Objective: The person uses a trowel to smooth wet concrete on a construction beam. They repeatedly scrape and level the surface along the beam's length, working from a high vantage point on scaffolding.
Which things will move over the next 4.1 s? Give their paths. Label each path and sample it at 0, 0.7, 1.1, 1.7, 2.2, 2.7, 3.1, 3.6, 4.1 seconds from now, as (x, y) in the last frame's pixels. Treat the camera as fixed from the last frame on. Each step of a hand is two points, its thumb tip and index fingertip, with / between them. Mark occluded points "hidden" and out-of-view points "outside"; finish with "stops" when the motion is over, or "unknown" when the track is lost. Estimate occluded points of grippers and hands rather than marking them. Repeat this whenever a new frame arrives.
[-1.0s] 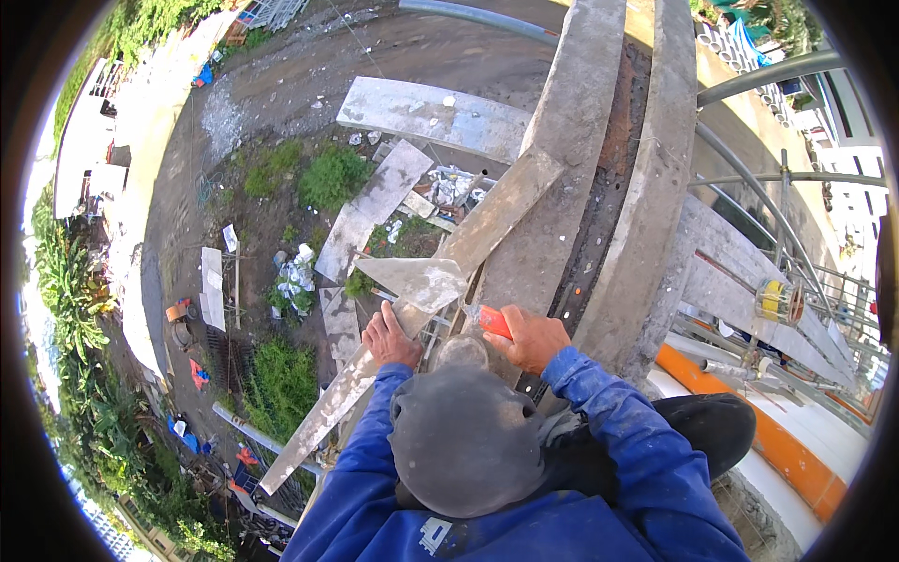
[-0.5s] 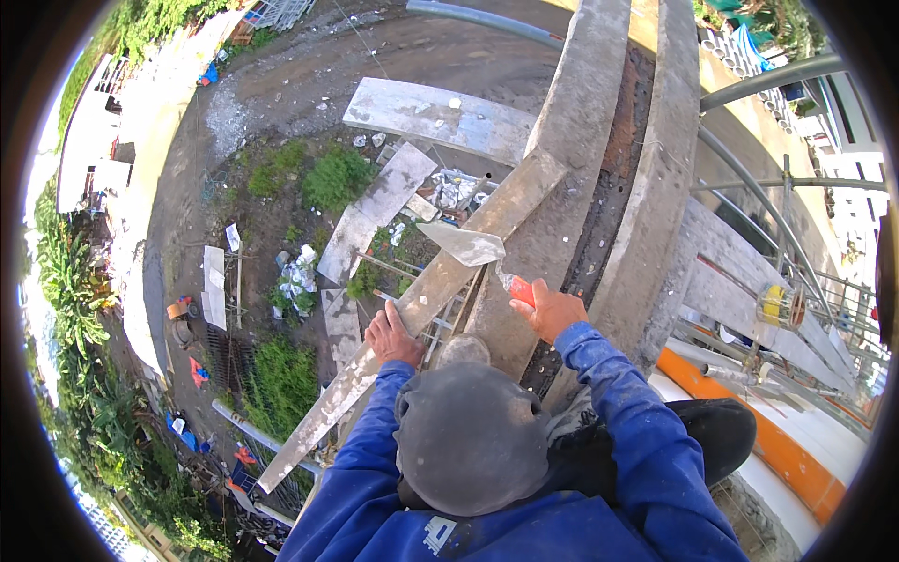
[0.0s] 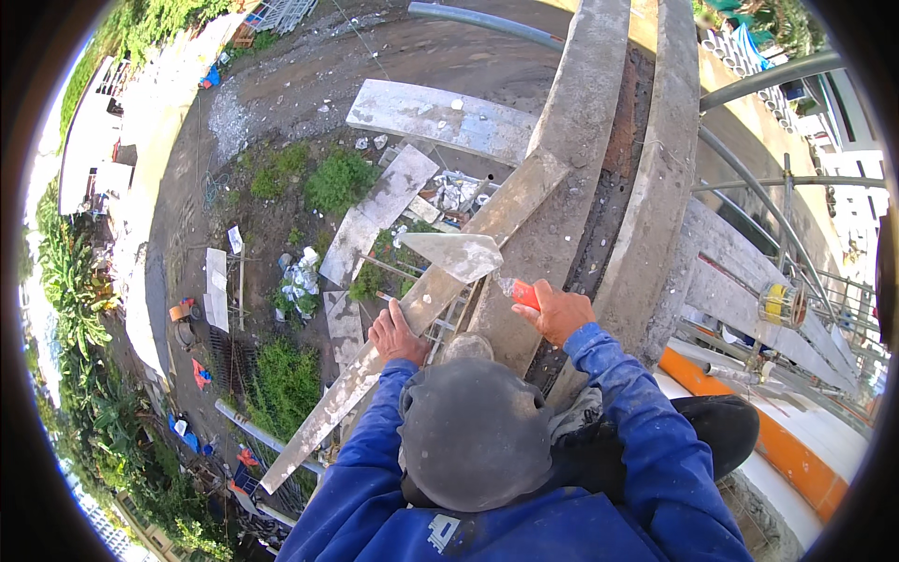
pointed trowel with orange handle: (478, 264) (509, 229) (533, 214) (542, 205) (517, 215) (492, 238) (527, 225) (609, 177) (520, 194)
right hand: (519, 303)/(546, 294) (530, 283)/(557, 277) (540, 265)/(566, 264) (547, 256)/(571, 256) (542, 269)/(566, 266) (530, 280)/(558, 276) (551, 271)/(575, 266) (595, 223)/(615, 233) (545, 245)/(570, 242)

